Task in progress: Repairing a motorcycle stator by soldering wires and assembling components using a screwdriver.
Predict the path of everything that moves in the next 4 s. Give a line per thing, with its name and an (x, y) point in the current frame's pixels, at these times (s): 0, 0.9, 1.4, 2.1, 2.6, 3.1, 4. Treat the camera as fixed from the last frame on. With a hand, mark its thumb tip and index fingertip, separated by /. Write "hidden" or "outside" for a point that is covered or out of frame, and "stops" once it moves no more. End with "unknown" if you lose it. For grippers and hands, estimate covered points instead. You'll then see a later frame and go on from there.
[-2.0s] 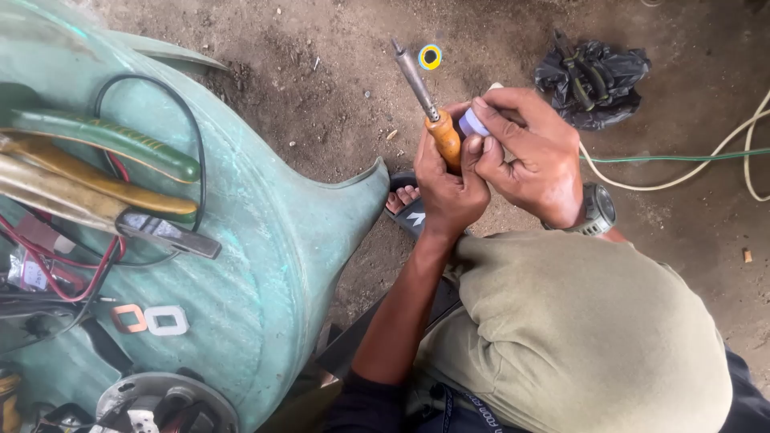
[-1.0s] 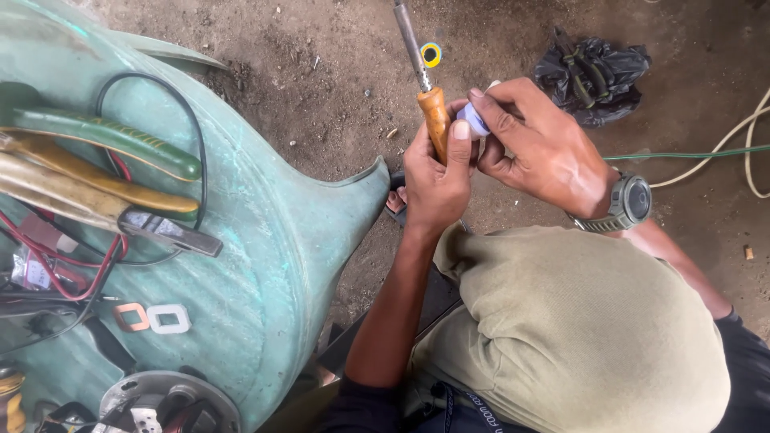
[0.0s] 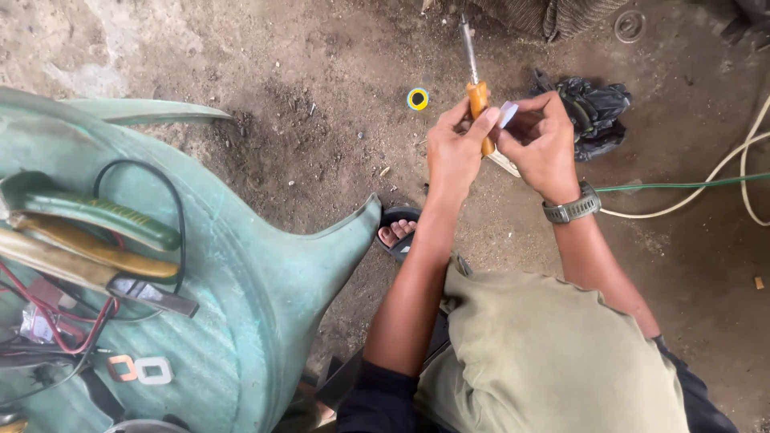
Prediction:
soldering iron with orange handle: (478, 90) (464, 11) (467, 10) stops
small jar of orange flux: (505, 115) (493, 33) (492, 31) (491, 50) (473, 128) (440, 182) (451, 192)
round pale lavender jar lid: (510, 114) (494, 27) (493, 25) (497, 46) (481, 124) (444, 188) (470, 202)
left hand: (496, 110)/(485, 91) (469, 80)/(450, 78) (455, 105)/(444, 98) (454, 96)/(449, 78) (476, 134)/(476, 115) (437, 188)/(443, 155) (417, 197)/(454, 172)
right hand: (492, 129)/(519, 110) (482, 49)/(504, 26) (480, 43)/(505, 23) (484, 60)/(496, 40) (491, 143)/(482, 95) (455, 196)/(431, 167) (488, 227)/(469, 165)

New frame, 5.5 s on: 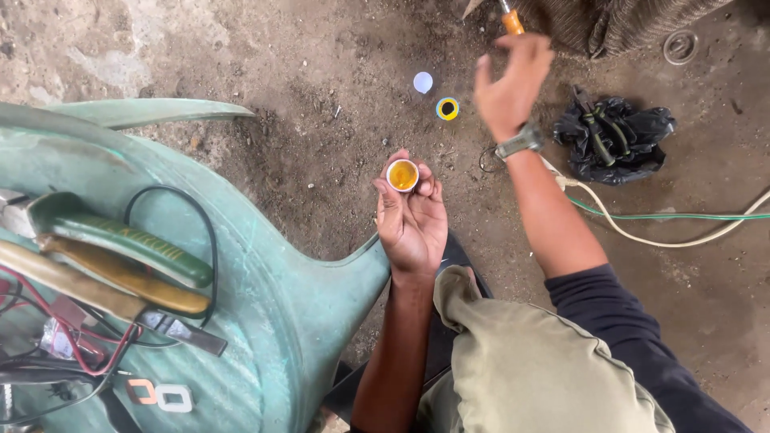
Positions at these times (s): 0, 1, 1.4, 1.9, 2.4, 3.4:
soldering iron with orange handle: (511, 20) (717, 146) (672, 165) (688, 130) outside outside
small jar of orange flux: (402, 176) (471, 138) (477, 137) (453, 129) (472, 147) (470, 152)
left hand: (378, 184)/(403, 156) (456, 158)/(464, 118) (464, 156)/(466, 118) (444, 150)/(439, 115) (464, 165)/(463, 135) (476, 173)/(456, 142)
right hand: (484, 54)/(497, 41) (700, 253)/(716, 195) (687, 253)/(720, 201) (716, 209)/(754, 156) (759, 151)/outside (764, 132)/outside

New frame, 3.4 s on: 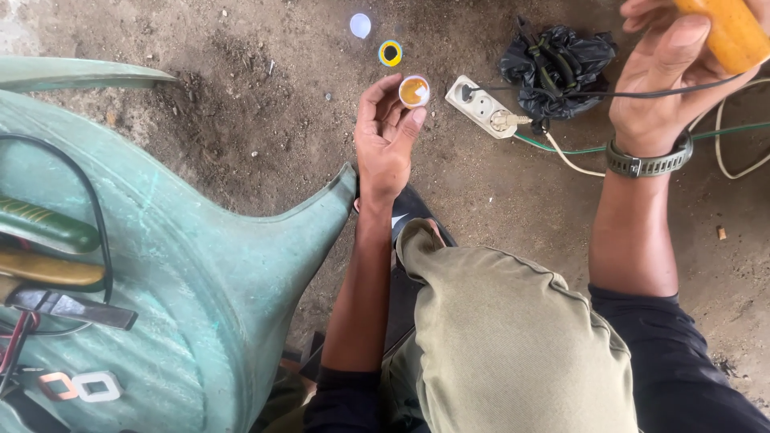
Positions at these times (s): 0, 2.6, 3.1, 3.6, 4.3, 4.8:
soldering iron with orange handle: (728, 24) hidden hidden hidden (545, 51) (541, 48)
small jar of orange flux: (414, 91) (416, 94) (412, 103) (404, 96) (412, 69) (412, 69)
left hand: (423, 113)/(398, 82) (425, 115)/(405, 82) (419, 121)/(400, 94) (415, 111)/(391, 86) (419, 85)/(398, 58) (420, 85)/(399, 59)

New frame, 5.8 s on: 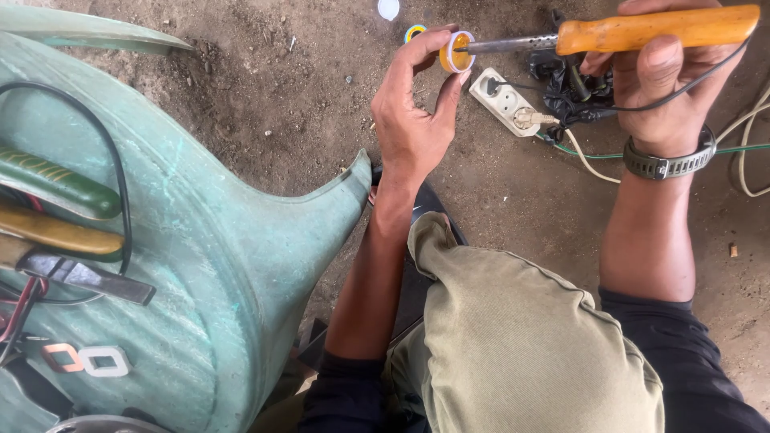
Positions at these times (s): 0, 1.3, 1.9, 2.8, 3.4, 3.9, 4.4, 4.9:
soldering iron with orange handle: (598, 36) (606, 38) (607, 37) (742, 105) (743, 2) outside outside outside
small jar of orange flux: (457, 52) (459, 54) (451, 55) (415, 99) (407, 108) stops
left hand: (460, 69)/(446, 40) (463, 72)/(447, 41) (458, 73)/(435, 42) (419, 115)/(408, 94) (436, 126)/(413, 106) (429, 162)/(425, 144) (412, 195)/(413, 183) (360, 244)/(345, 228)
right hand: (662, 44)/(645, 11) (670, 50)/(652, 13) (682, 49)/(653, 18) (728, 139)/(768, 81) (667, 63)/(729, 29) outside outside outside

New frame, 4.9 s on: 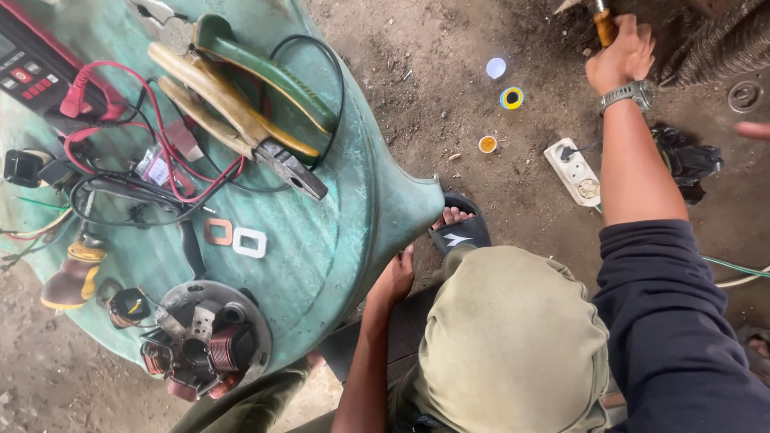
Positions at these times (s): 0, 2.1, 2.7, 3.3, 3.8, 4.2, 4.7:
soldering iron with orange handle: (604, 22) hidden hidden (279, 323) stops
small loose copper coil: (129, 307) outside (97, 306) stops
left hand: (411, 244)/(398, 229) outside (74, 335)/(22, 295) outside outside outside outside
right hand: (605, 57)/(621, 22) (178, 222)/(182, 186) (74, 205)/(50, 185) outside outside outside outside

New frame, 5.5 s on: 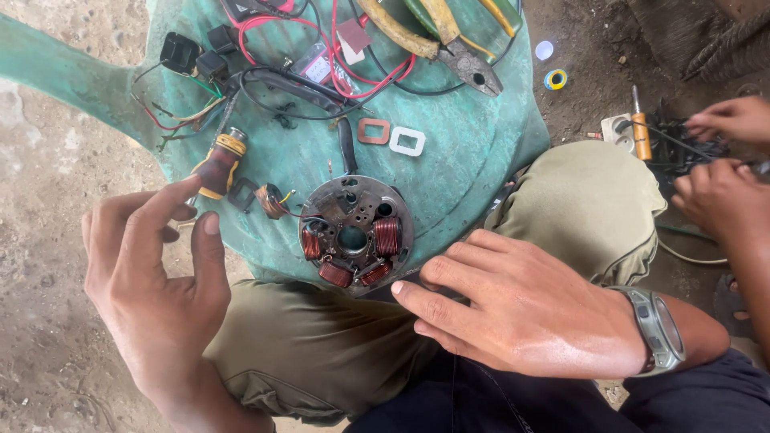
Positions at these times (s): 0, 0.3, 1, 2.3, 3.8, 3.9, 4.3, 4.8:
small loose copper coil: (271, 201) (271, 201) (271, 201) (271, 201) (250, 210) (250, 209) (248, 207) (262, 206)
round stator plate with copper coils: (356, 233) (356, 233) (356, 233) (356, 233) (356, 233) (357, 228) (364, 225) (369, 223)
left hand: (202, 208)/(195, 184) (208, 209)/(198, 185) (167, 220)/(165, 195) (184, 203)/(183, 180) (245, 214)/(233, 200) (248, 213)/(233, 199) (240, 212)/(235, 197) (249, 216)/(252, 202)
right hand: (416, 323)/(403, 288) (417, 320)/(403, 282) (425, 311)/(411, 281) (474, 238)/(462, 210) (356, 288)/(371, 172) (351, 296)/(365, 177) (363, 280)/(367, 181) (378, 288)/(371, 173)

